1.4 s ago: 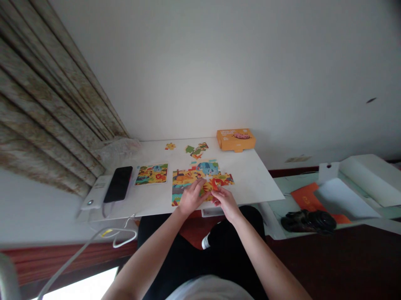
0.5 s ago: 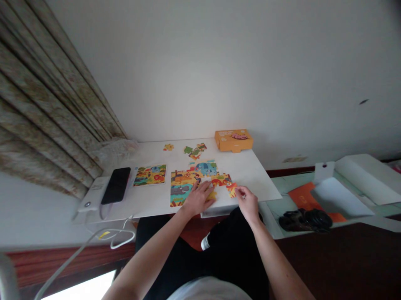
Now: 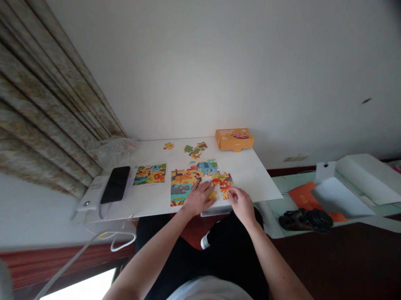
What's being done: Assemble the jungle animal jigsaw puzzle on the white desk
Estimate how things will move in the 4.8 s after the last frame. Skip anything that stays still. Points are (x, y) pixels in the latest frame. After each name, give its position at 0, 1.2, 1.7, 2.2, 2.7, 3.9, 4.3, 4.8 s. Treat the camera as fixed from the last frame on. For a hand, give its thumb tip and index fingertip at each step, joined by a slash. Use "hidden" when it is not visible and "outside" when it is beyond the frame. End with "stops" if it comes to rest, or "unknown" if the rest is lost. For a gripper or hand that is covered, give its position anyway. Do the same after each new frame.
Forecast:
left hand: (215, 199)/(216, 188) (215, 200)/(215, 190) (215, 200)/(217, 191) (214, 199)/(217, 191) (214, 199)/(217, 192) (196, 156)/(190, 150) (196, 154)/(193, 148) (197, 155)/(194, 150)
right hand: (230, 192)/(228, 190) (222, 194)/(218, 189) (222, 193)/(218, 187) (222, 193)/(217, 187) (221, 180)/(220, 176) (224, 176)/(224, 174) stops

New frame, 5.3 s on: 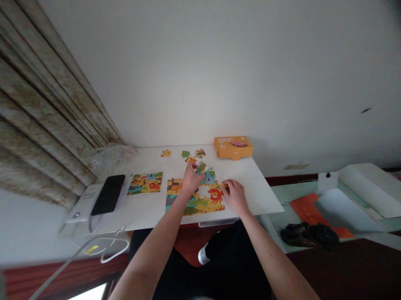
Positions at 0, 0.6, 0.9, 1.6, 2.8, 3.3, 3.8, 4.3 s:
olive green tree puzzle piece: (201, 168) (204, 201) (199, 200) (174, 174) stops
left hand: (201, 172)/(196, 165) (203, 210)/(204, 197) (198, 206)/(199, 190) (173, 173)/(174, 167) (180, 189)/(180, 180) stops
right hand: (222, 186)/(222, 183) (205, 193)/(203, 190) (202, 193)/(202, 191) (209, 191)/(210, 184) (207, 194)/(208, 187) (206, 177)/(206, 173) (198, 156)/(201, 151) (204, 151)/(207, 149)

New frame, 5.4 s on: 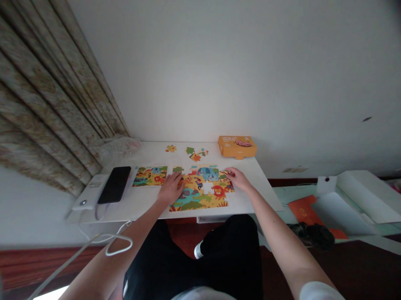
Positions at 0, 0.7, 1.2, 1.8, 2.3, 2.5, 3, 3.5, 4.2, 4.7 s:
bright green foliage puzzle piece: (190, 151) (190, 151) (190, 151) (190, 151) (190, 151) (191, 151) (205, 153) (224, 181) (224, 167) (221, 169)
left hand: (182, 183)/(183, 176) (182, 183)/(183, 176) (182, 183)/(184, 176) (186, 163)/(187, 158) (193, 151)/(186, 146) (192, 153)/(186, 146) (202, 154)/(200, 148) unknown
right hand: (226, 175)/(224, 171) (219, 184)/(218, 175) (217, 185)/(219, 176) (218, 186)/(218, 177) (217, 185)/(218, 177) (217, 186)/(218, 178) (221, 183)/(221, 176) (226, 184)/(224, 178) (224, 165)/(224, 162) (222, 166)/(221, 163)

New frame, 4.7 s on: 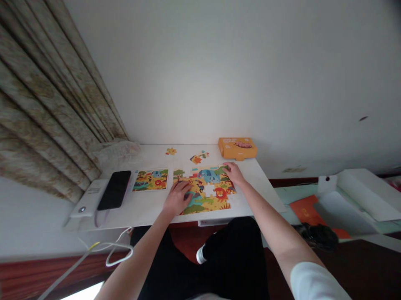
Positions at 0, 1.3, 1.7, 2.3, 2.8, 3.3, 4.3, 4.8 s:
orange puzzle piece: (196, 159) (196, 159) (196, 159) (196, 159) (197, 158) (205, 172) (228, 198) (235, 199)
left hand: (191, 194)/(193, 187) (194, 171)/(195, 166) (198, 161)/(195, 158) (198, 162)/(194, 156) (196, 158)/(196, 155) (207, 175)/(200, 164) (227, 198)/(228, 195) (240, 219)/(237, 204)
right hand: (223, 168)/(222, 165) (223, 179)/(220, 172) (223, 178)/(220, 173) (225, 176)/(222, 174) (226, 174)/(224, 174) (229, 174)/(228, 173) (233, 182)/(232, 178) (232, 182)/(232, 178)

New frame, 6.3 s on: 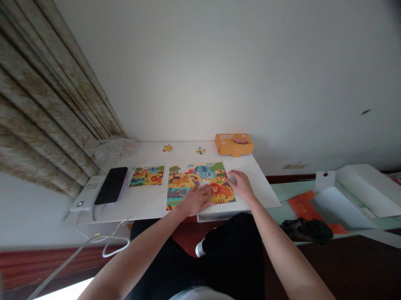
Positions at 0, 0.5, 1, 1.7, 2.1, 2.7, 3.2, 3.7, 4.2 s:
yellow puzzle piece: (167, 148) (167, 148) (167, 148) (170, 150) (182, 157) (212, 179) (206, 182) (204, 186) (204, 186)
left hand: (212, 203)/(216, 195) (183, 192)/(184, 184) (180, 191)/(183, 184) (180, 192)/(183, 184) (179, 191)/(183, 183) stops
right hand: (227, 179)/(227, 174) (222, 171)/(222, 170) (172, 158)/(172, 151) (170, 154)/(171, 148) (183, 158)/(185, 160) (214, 179)/(216, 176) (204, 183)/(200, 180) (198, 199)/(197, 187) (208, 184)/(206, 178)

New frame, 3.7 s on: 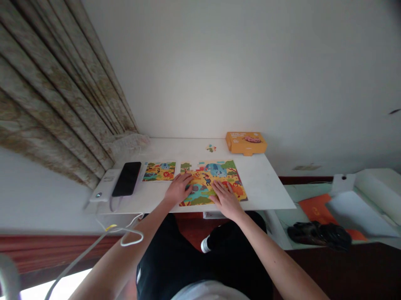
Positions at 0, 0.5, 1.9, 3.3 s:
pale blue and green puzzle piece: (211, 148) (211, 148) (213, 147) (198, 165)
left hand: (192, 185)/(195, 179) (192, 185)/(194, 179) (215, 150)/(211, 145) (193, 169)/(196, 166)
right hand: (210, 196)/(208, 184) (220, 181)/(218, 176) (225, 178)/(224, 172) (225, 179)/(224, 172)

